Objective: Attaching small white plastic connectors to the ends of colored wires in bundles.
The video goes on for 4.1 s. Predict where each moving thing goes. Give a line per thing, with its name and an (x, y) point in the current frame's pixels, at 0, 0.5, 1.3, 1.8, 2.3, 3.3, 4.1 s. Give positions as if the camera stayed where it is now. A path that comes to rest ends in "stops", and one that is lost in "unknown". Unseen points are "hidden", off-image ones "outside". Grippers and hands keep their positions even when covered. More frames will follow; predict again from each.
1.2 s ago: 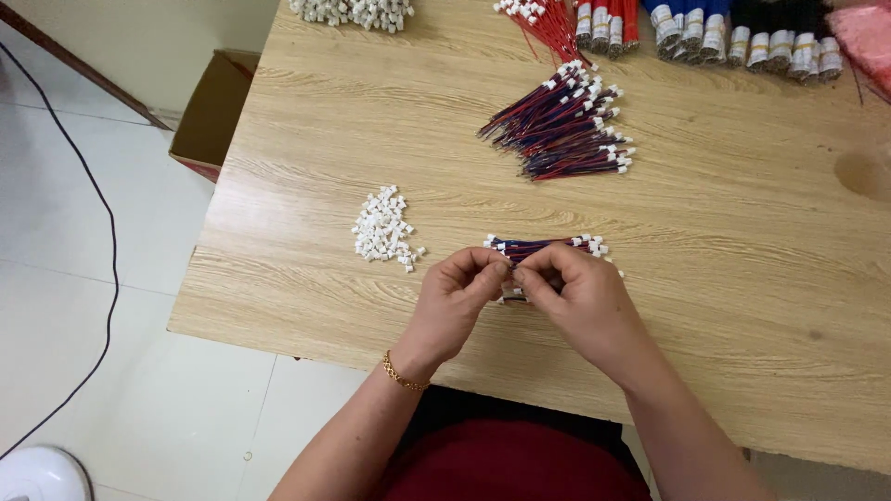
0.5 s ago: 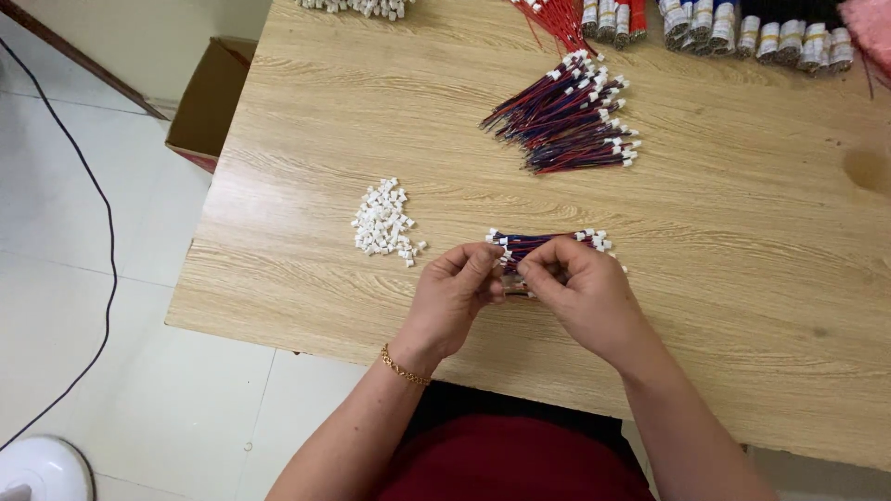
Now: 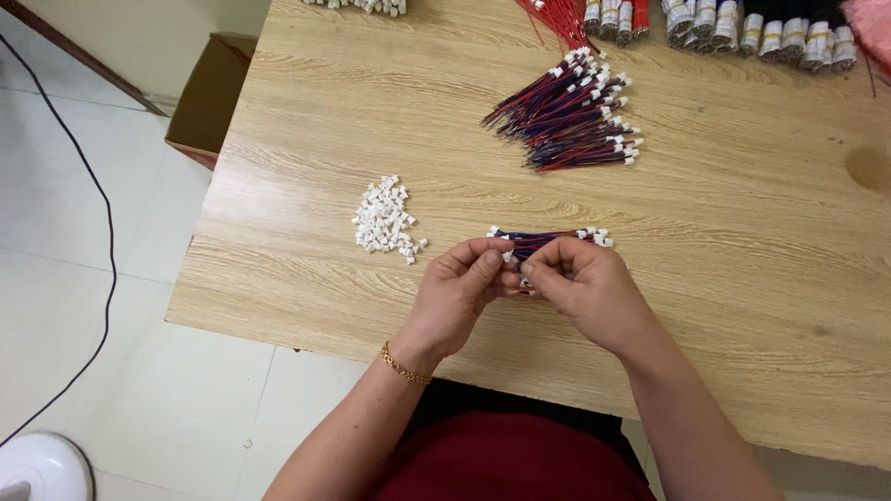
red and blue wire pair: (526, 283) (528, 283) (528, 282) (529, 283) (525, 283) (527, 266) (534, 265)

